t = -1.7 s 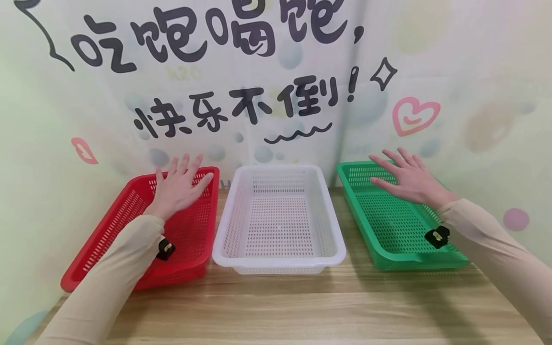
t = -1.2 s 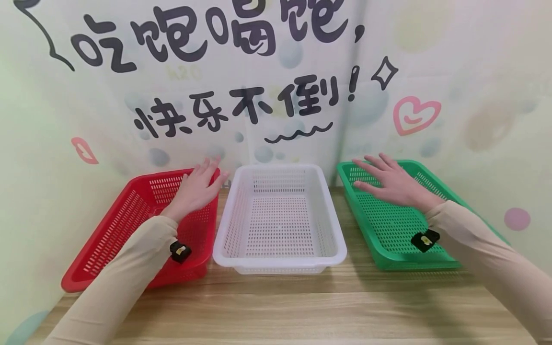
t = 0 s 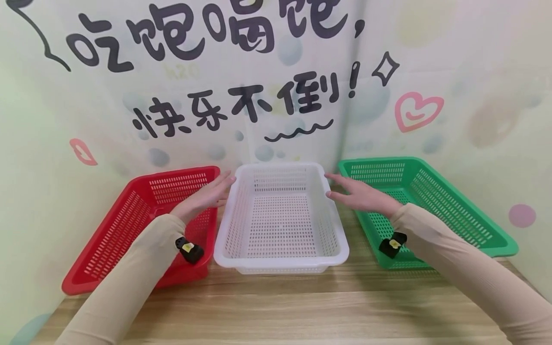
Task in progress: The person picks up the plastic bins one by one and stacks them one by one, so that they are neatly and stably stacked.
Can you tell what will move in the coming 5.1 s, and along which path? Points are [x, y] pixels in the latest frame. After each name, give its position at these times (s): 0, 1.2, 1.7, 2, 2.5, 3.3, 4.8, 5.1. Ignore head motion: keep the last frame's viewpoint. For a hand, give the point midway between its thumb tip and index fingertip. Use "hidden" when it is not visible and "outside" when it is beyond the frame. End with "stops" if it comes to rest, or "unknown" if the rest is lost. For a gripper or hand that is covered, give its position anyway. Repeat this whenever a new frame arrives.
white plastic basket: [281, 217] [286, 213] [296, 209] [300, 208] [309, 201] [326, 186] [378, 177] [392, 173]
left hand: [232, 175] [233, 196] [241, 194] [243, 193] [248, 188] [259, 173] [312, 165] [324, 163]
right hand: [325, 184] [334, 193] [343, 187] [348, 185] [357, 180] [377, 164] unknown

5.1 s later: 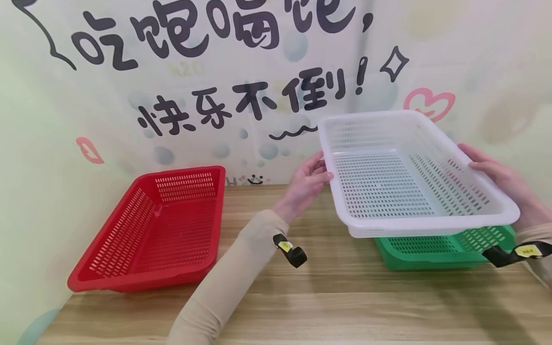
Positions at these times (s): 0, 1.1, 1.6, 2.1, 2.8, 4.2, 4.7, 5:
white plastic basket: [400, 172] [434, 180] [429, 190] [421, 206] stops
left hand: [330, 162] [367, 172] [361, 181] [357, 190] [340, 191] [302, 183] [297, 186] [284, 192]

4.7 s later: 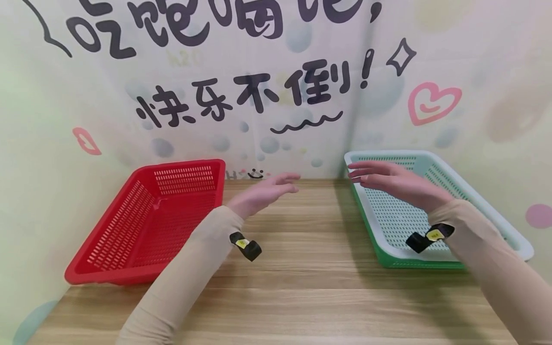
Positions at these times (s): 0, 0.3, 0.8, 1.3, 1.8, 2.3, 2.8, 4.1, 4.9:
red plastic basket: [160, 221] [160, 221] [160, 221] [160, 221] [160, 221] [160, 221] [160, 221] [166, 224] [174, 221]
left hand: [298, 183] [285, 189] [260, 191] [236, 195] [207, 197] [180, 202] [162, 208] [109, 205] [121, 215]
right hand: [353, 174] [337, 173] [312, 180] [297, 190] [279, 196] [255, 201] [224, 202] [220, 203] [228, 202]

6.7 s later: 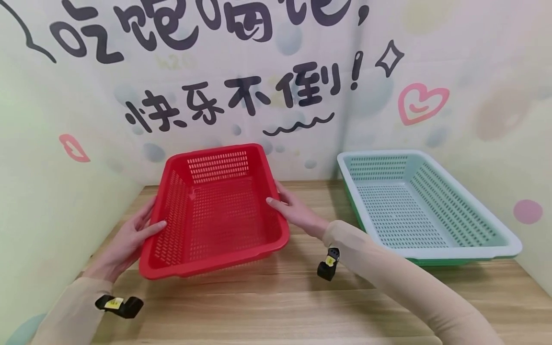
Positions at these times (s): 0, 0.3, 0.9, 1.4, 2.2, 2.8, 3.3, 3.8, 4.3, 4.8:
red plastic basket: [216, 210] [225, 203] [247, 197] [257, 195] [287, 191] [306, 184] [327, 179] [338, 174] [355, 174] [377, 176]
left hand: [162, 207] [172, 199] [193, 190] [206, 185] [230, 180] [244, 173] [260, 164] unknown
right hand: [266, 190] [275, 186] [294, 179] [310, 179] [341, 176] [364, 168] [385, 164] [397, 159] [416, 158] [433, 156]

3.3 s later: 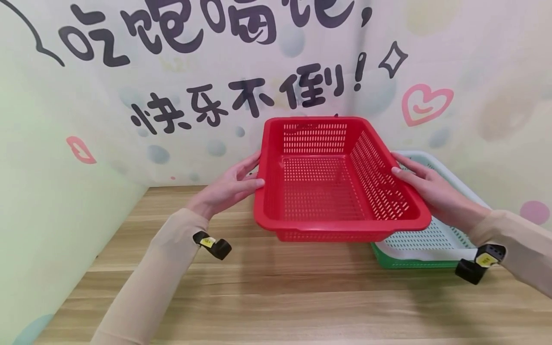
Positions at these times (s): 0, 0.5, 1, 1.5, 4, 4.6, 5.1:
red plastic basket: [331, 179] [343, 174] [360, 175] [381, 176] [417, 203] stops
right hand: [390, 164] [401, 159] [421, 158] [439, 156] [483, 165] [448, 176] [420, 178]

